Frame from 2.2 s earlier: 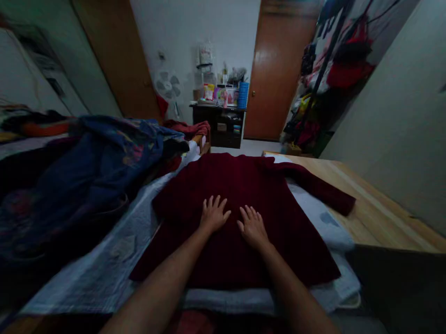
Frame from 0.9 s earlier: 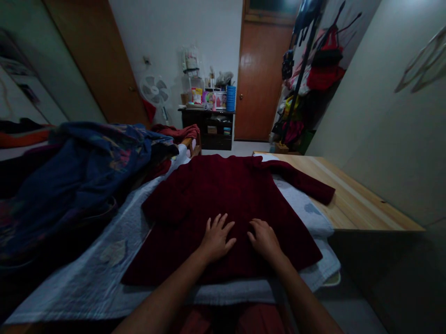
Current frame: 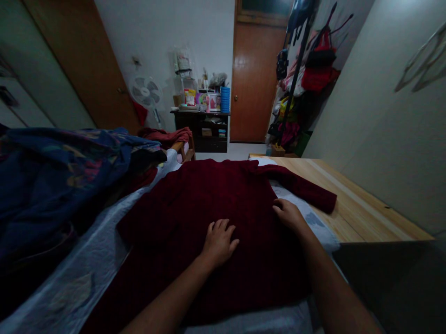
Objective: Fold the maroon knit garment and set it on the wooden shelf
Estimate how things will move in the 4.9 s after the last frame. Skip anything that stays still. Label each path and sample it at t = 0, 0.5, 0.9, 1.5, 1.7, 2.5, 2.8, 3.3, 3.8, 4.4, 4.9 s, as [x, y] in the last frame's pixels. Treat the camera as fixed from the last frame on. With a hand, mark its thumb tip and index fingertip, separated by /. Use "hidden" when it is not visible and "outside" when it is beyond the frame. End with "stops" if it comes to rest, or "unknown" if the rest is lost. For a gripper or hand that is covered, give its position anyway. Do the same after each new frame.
maroon knit garment: [217, 229] [217, 229] [218, 227] [220, 226] [221, 226] [219, 229] [220, 228] [219, 229] [210, 231] [207, 230] [205, 228]
left hand: [237, 239]/[235, 228] [233, 220]/[232, 209] [233, 219]/[232, 209] [233, 220]/[232, 209] [233, 220]/[232, 210] [231, 211]/[231, 191] [232, 206]/[236, 188] [219, 187]/[222, 182] [195, 180]/[195, 174] [217, 206]/[223, 198] [238, 209]/[235, 194]
right hand: [274, 207]/[271, 204] [290, 190]/[287, 184] [287, 189]/[286, 186] [288, 176]/[289, 165] [275, 173]/[273, 161] [249, 213]/[242, 208] [281, 221]/[284, 211] [285, 244]/[273, 220] [239, 269]/[235, 242] [238, 247]/[238, 229] [242, 248]/[240, 231]

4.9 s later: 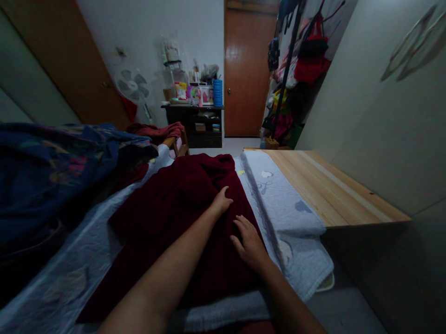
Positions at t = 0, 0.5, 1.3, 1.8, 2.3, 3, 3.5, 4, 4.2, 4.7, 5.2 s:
maroon knit garment: [199, 221] [198, 220] [193, 222] [190, 226] [189, 227] [190, 228] [190, 228] [191, 224] [192, 224] [195, 220] [192, 217]
left hand: [231, 201]/[228, 186] [223, 204]/[228, 201] [237, 263]/[242, 238] [235, 308]/[242, 266] [233, 267]/[240, 263] [230, 287]/[233, 292] [231, 276]/[238, 278] [235, 267]/[235, 261] [231, 228]/[235, 227] [228, 201]/[229, 196] [219, 199]/[225, 197]
right hand: [234, 237]/[232, 221] [228, 246]/[228, 228] [247, 261]/[240, 242] [260, 269]/[250, 255] [265, 278]/[262, 252] [272, 282]/[266, 276] [266, 264]/[257, 258] [240, 236]/[238, 221] [239, 237]/[237, 221] [242, 221]/[239, 226] [231, 177]/[227, 172]

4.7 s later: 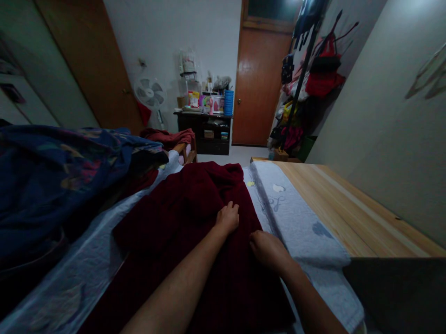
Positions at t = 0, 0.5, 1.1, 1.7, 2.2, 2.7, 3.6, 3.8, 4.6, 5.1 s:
maroon knit garment: [202, 236] [198, 231] [198, 226] [202, 222] [203, 222] [203, 219] stops
left hand: [237, 215]/[238, 210] [228, 213]/[234, 212] [217, 201]/[215, 192] [227, 178]/[229, 173] [243, 168]/[236, 163] [241, 169]/[236, 165] [242, 177]/[242, 171] [242, 177]/[242, 172] [243, 181]/[244, 176] [242, 182]/[244, 178]
right hand: [253, 242]/[250, 247] [241, 189]/[237, 184] [232, 194]/[236, 186] [231, 195]/[236, 185] [231, 195]/[236, 186] [231, 195]/[235, 186] [231, 195]/[238, 187] stops

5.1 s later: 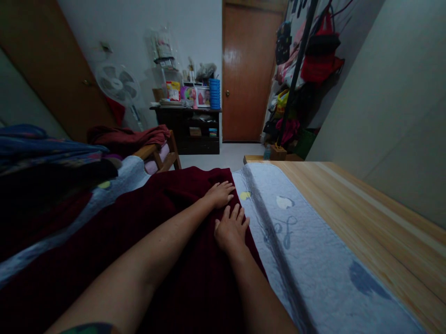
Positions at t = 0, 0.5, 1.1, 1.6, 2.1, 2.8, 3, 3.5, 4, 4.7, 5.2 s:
maroon knit garment: [176, 258] [169, 271] [163, 283] [156, 291] [162, 288] [147, 299] [153, 294] [160, 280] [160, 274] [152, 276] [155, 276]
left hand: [233, 195]/[235, 188] [188, 214]/[184, 192] [155, 256]/[168, 238] [129, 241]/[132, 238] [150, 304]/[165, 258] [73, 309]/[97, 307] [141, 259]/[150, 254] [180, 256]/[169, 248] [187, 249]/[172, 243] [137, 250]/[126, 248] [150, 243]/[153, 234]
right hand: [217, 220]/[229, 206] [218, 220]/[225, 202] [217, 220]/[219, 203] [218, 219]/[219, 203] [219, 219]/[219, 203] [218, 218]/[219, 203] [221, 218]/[220, 204] [221, 184]/[215, 178] [214, 189]/[211, 182] [224, 180]/[220, 172] [211, 189]/[210, 182]

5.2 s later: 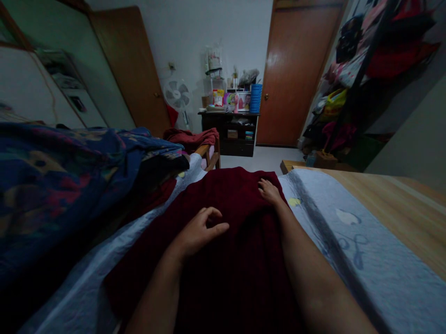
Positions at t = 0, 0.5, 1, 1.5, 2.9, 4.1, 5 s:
maroon knit garment: [218, 256] [219, 255] [219, 255] [219, 254] [216, 262] [218, 268] [215, 279]
left hand: [227, 227]/[223, 220] [231, 232]/[236, 220] [235, 262]/[249, 259] [223, 212]/[217, 215] [233, 220]/[223, 225] [221, 235]/[220, 235] [215, 221]/[216, 195]
right hand: [258, 189]/[256, 183] [271, 181]/[266, 173] [261, 187]/[259, 178] [270, 182]/[266, 180] [273, 208]/[275, 201] [250, 227]/[250, 230] [238, 231]/[225, 228]

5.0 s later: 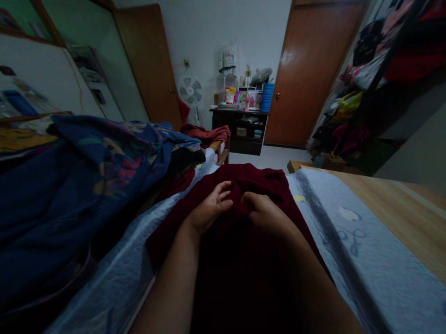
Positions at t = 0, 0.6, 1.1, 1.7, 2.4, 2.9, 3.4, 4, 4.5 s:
maroon knit garment: [233, 247] [233, 248] [234, 248] [236, 252] [235, 247] [236, 247] [241, 250] [237, 248] [237, 248]
left hand: [235, 202]/[233, 184] [203, 207]/[222, 194] [186, 205]/[200, 197] [171, 270]/[185, 251] [224, 230]/[223, 230] [248, 250]/[240, 237] [231, 206]/[229, 205] [241, 207]/[242, 206] [240, 207]/[248, 204]
right hand: [251, 214]/[241, 210] [255, 201]/[249, 200] [273, 197]/[271, 194] stops

